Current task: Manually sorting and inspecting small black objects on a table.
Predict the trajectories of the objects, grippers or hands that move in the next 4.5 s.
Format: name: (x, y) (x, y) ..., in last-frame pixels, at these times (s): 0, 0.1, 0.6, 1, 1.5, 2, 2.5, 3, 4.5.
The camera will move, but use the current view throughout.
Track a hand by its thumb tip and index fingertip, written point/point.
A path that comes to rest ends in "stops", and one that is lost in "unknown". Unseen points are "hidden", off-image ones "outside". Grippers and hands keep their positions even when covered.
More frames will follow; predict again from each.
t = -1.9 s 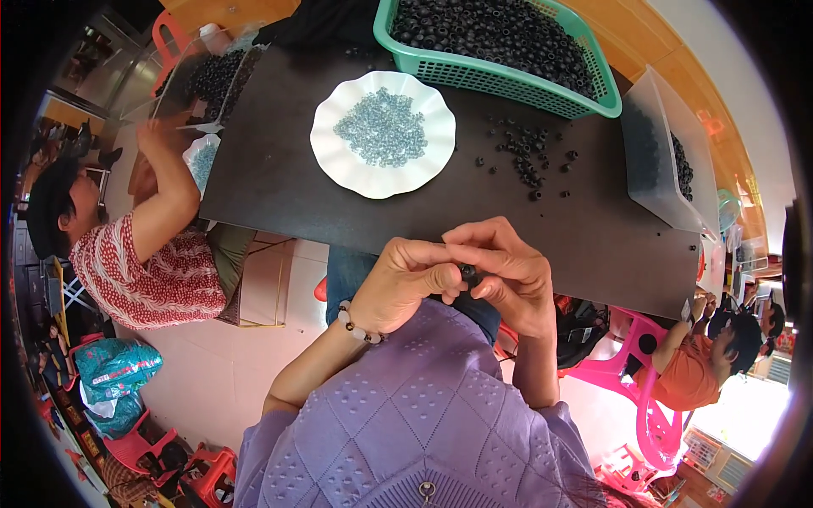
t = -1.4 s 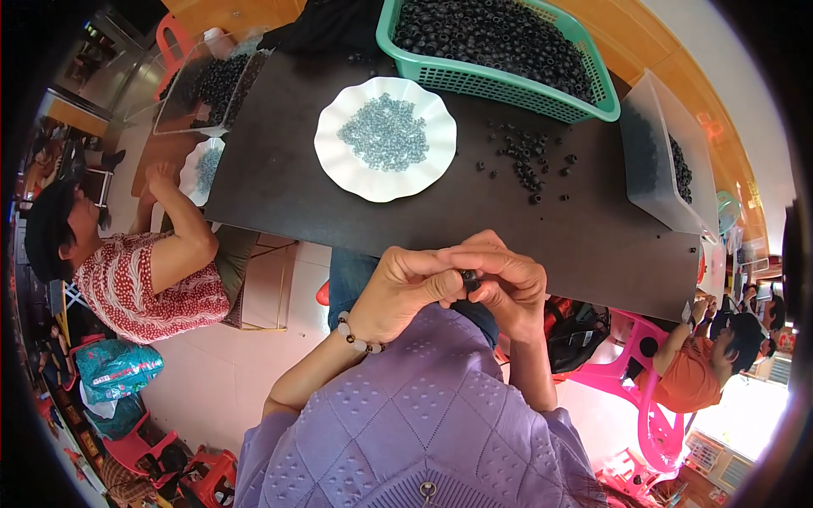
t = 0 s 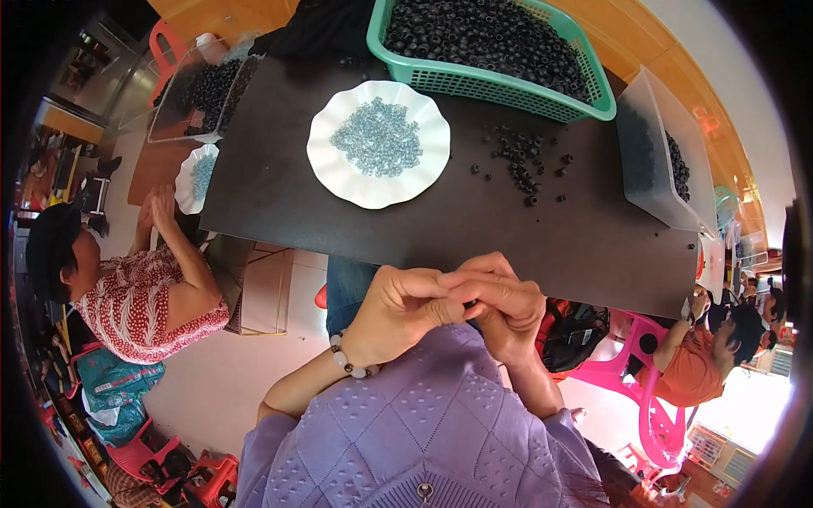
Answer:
black round plastic housing: (469, 304) (475, 290) (480, 265) (484, 257) hidden hidden hidden hidden hidden
black round plastic housing: (560, 171) (560, 171) (560, 171) (560, 171) (560, 171) (560, 171) (560, 171) (545, 222) (429, 250)
left hand: (465, 308)/(472, 298) (463, 296)/(474, 290) (474, 271)/(483, 260) (468, 253)/(486, 253) (506, 275)/(514, 301) (689, 452)/outside (497, 273)/(511, 286) (488, 242)/(496, 243) (417, 250)/(436, 241)
right hand: (459, 319)/(452, 294) (473, 307)/(458, 270) (494, 299)/(480, 240) (480, 271)/(483, 247) (668, 173)/(671, 161) (636, 161)/(636, 147) (564, 178)/(570, 166) (543, 231)/(541, 210) (512, 196)/(514, 183)

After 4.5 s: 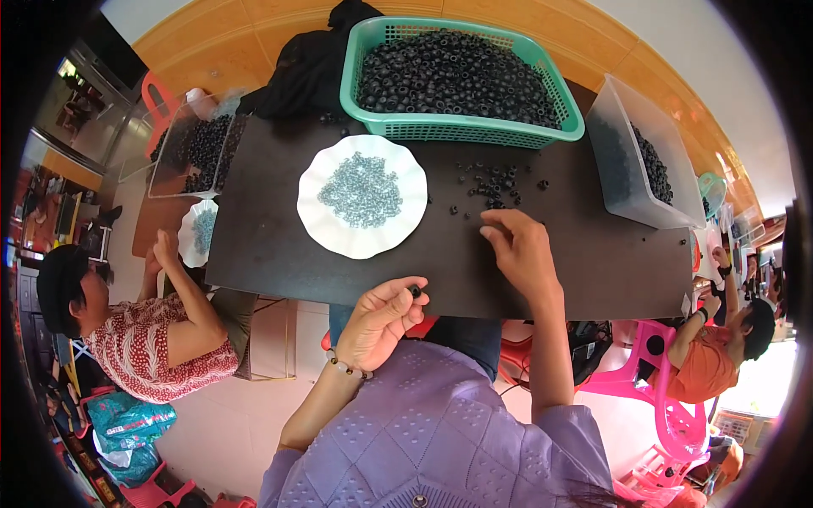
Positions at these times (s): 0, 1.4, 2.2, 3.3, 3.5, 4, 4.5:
black round plastic housing: (414, 291) hidden (361, 272) (379, 284) (398, 287) (401, 272) (406, 281)
right hand: (491, 230)/(491, 217) (386, 216)/(377, 216) (374, 238)/(379, 232) (388, 286)/(398, 276) (405, 289)/(413, 282) (477, 216)/(476, 204) (466, 210)/(464, 203)

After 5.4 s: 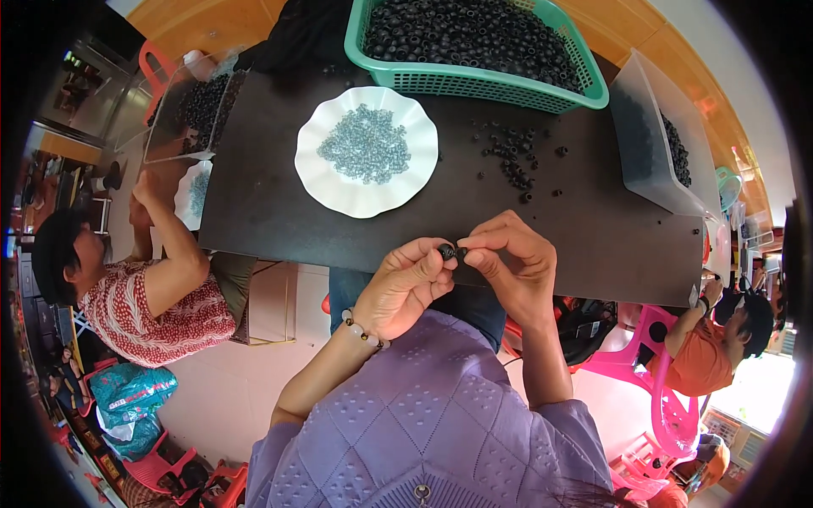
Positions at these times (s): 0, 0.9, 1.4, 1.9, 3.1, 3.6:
black round plastic housing: (446, 251) (448, 264) (457, 279) (462, 298) (480, 260) (485, 266)
left hand: (428, 253)/(445, 246) (435, 266)/(447, 255) (438, 277)/(458, 269) (450, 298)/(460, 292) (467, 259)/(474, 264) (475, 265)/(479, 265)
right hand: (466, 256)/(466, 243) (465, 269)/(463, 243) (466, 294)/(438, 267) (464, 308)/(443, 286) (498, 286)/(482, 226) (490, 296)/(491, 247)

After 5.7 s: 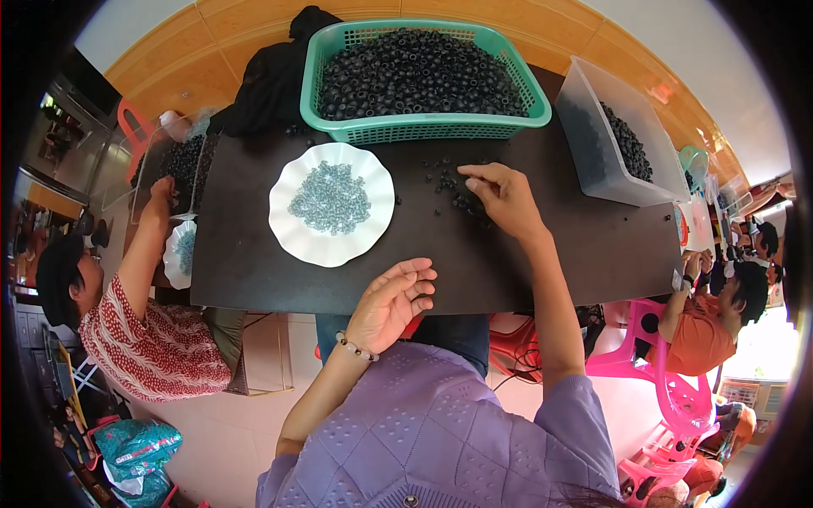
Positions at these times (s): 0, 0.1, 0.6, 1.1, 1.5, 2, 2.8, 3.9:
black round plastic housing: hidden (467, 189) (437, 272) (420, 289) (355, 291) (326, 288) (356, 286) (370, 286)
left hand: (411, 273)/(426, 264) (410, 272)/(425, 263) (416, 269)/(434, 277) (407, 282)/(425, 290) (348, 293)/(363, 295) (315, 285)/(332, 286) (339, 286)/(360, 285) (355, 283)/(378, 286)
right hand: (472, 184)/(464, 170) (474, 197)/(466, 185) (443, 283)/(439, 261) (428, 298)/(423, 278) (388, 400)/(364, 410) (344, 506)/outside (393, 218)/(388, 222) (376, 165)/(369, 165)

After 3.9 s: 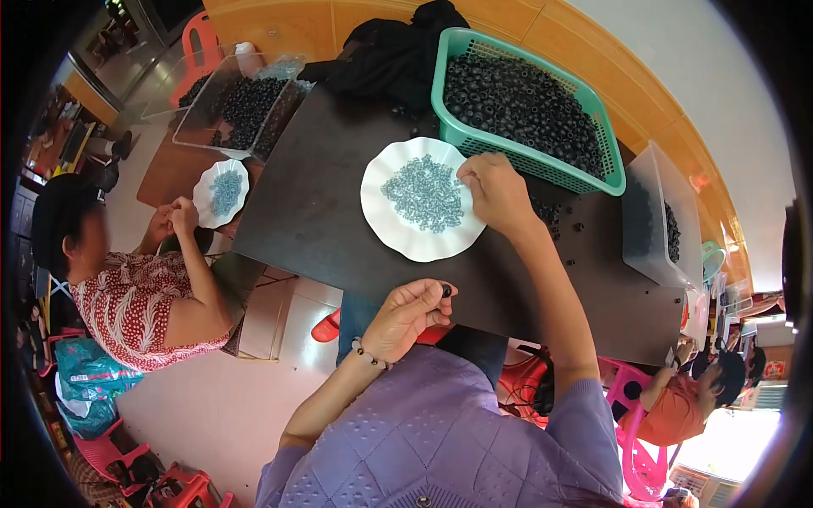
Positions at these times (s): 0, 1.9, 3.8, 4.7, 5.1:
black round plastic housing: (446, 291) (447, 296) (446, 300) (443, 276) (443, 274)
left hand: (434, 284)/(451, 292) (436, 291)/(453, 299) (436, 296)/(453, 302) (432, 276)/(448, 274) (431, 274)/(448, 272)
right hand: (473, 178)/(467, 175) (411, 222)/(405, 217) (415, 224)/(413, 222) (443, 221)/(440, 217) (418, 218)/(410, 212)

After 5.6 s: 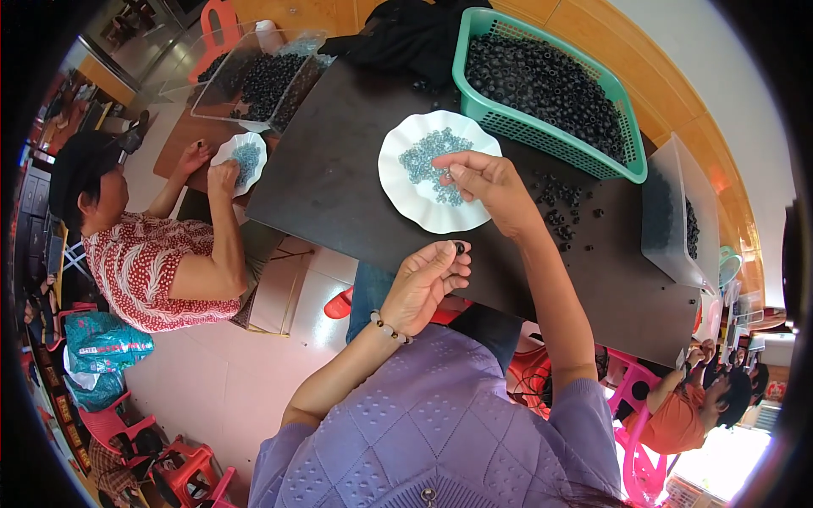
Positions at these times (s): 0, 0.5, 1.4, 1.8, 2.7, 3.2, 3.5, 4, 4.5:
black round plastic housing: (459, 248) (460, 248) (461, 249) (461, 249) (444, 231) (441, 247) (442, 249) (442, 251) (457, 258)
tiny clear bluish lens: hidden hidden hidden hidden hidden hidden hidden (454, 191) (469, 256)
left hand: (447, 245)/(465, 248) (450, 248)/(465, 249) (450, 248)/(467, 250) (450, 248)/(468, 251) (430, 231)/(449, 230) (430, 245)/(447, 247) unknown
right hand: (451, 172)/(438, 169) (447, 176)/(440, 167) (469, 189)/(459, 185) (459, 192)/(454, 187) (477, 198)/(480, 189) (469, 188)/(464, 182) (455, 192)/(448, 187) (466, 198)/(464, 188) (473, 266)/(477, 253)

